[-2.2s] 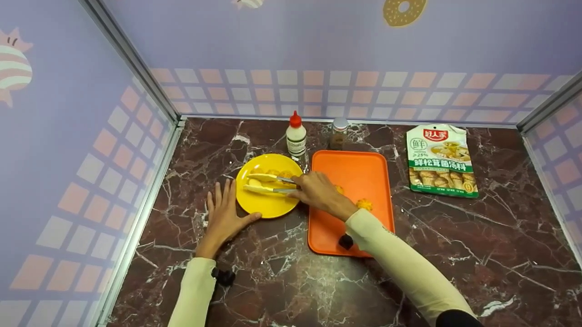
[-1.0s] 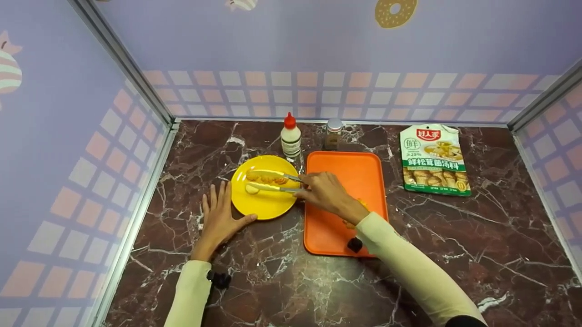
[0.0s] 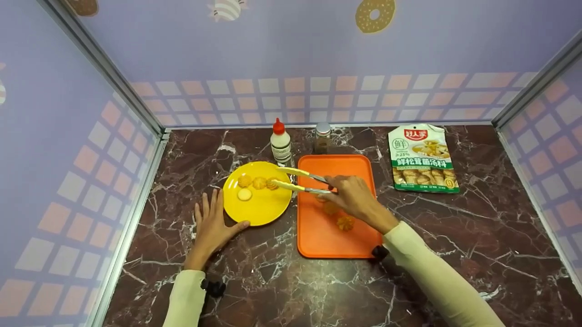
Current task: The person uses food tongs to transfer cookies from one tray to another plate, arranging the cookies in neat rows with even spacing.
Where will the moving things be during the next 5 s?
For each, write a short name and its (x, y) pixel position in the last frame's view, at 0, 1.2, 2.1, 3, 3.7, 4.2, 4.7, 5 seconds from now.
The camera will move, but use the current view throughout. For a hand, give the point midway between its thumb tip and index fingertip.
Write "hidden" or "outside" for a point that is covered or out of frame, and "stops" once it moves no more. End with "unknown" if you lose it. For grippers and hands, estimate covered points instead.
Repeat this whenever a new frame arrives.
metal tongs with yellow tips: (306, 183) (337, 192) (351, 203) (359, 207) stops
right hand: (318, 188) (350, 197) (364, 204) (372, 207) stops

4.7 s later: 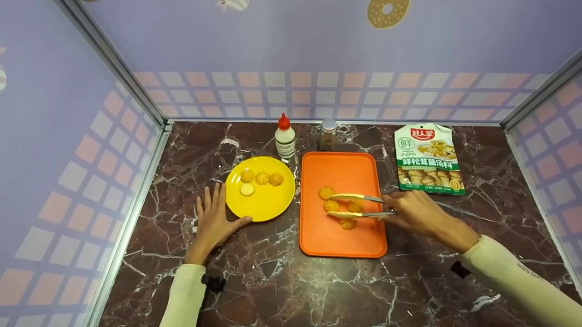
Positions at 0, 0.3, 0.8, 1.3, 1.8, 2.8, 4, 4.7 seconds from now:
metal tongs with yellow tips: (363, 206) (362, 207) (359, 207) (360, 208) (359, 207) (359, 205) (355, 207) (344, 197)
golden swirl cookie: (331, 206) (331, 206) (331, 207) (331, 208) (330, 207) (330, 202) (328, 204) (317, 194)
right hand: (377, 208) (376, 208) (373, 210) (374, 211) (373, 210) (372, 207) (367, 208) (356, 200)

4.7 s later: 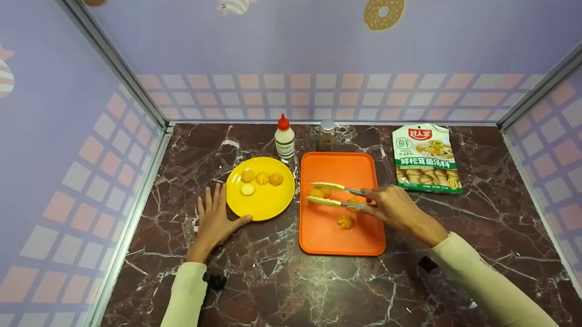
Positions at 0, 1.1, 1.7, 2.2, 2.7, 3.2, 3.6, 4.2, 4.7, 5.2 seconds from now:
metal tongs with yellow tips: (343, 196) (321, 189) (308, 182) (298, 185) (290, 187) (285, 190) (284, 190) (284, 189) (298, 184) (314, 183)
golden swirl cookie: (316, 193) (296, 185) (284, 179) (273, 182) (265, 187) (262, 190) stops
right hand: (355, 199) (333, 193) (319, 188) (308, 187) (300, 190) (295, 191) (296, 192) (294, 189) (309, 186) (326, 187)

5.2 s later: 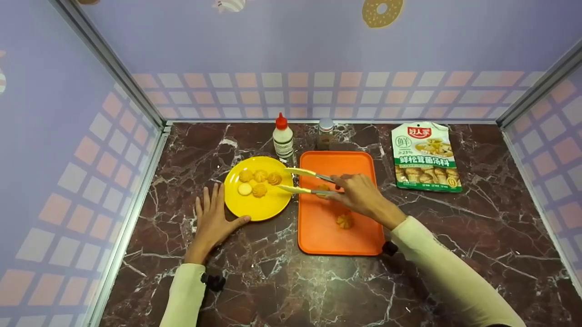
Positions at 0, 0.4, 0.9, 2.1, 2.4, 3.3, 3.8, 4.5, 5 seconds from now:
metal tongs with yellow tips: (313, 183) (323, 182) (336, 184) (351, 191) (351, 192) (350, 193) (347, 190) (330, 185) (320, 184)
golden swirl cookie: hidden (322, 191) (322, 191) (322, 191) (322, 191) (321, 191) (318, 187) (301, 182) (291, 183)
right hand: (324, 187) (335, 188) (348, 189) (363, 191) (363, 192) (361, 195) (359, 192) (342, 186) (331, 186)

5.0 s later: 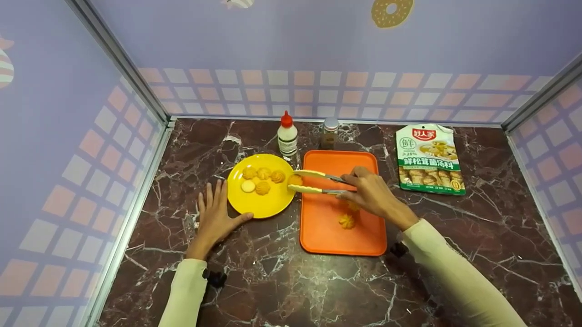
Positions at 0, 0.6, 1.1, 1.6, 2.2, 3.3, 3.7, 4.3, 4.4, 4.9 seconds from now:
metal tongs with yellow tips: (324, 183) (312, 184) (306, 185) (305, 186) (304, 185) (338, 180) (352, 181) (369, 186) (372, 188) (378, 195)
golden swirl cookie: (295, 182) (283, 183) (279, 185) (278, 185) stops
right hand: (335, 185) (322, 186) (318, 187) (316, 187) (316, 187) (349, 184) (364, 186) (384, 192) (386, 194) (392, 202)

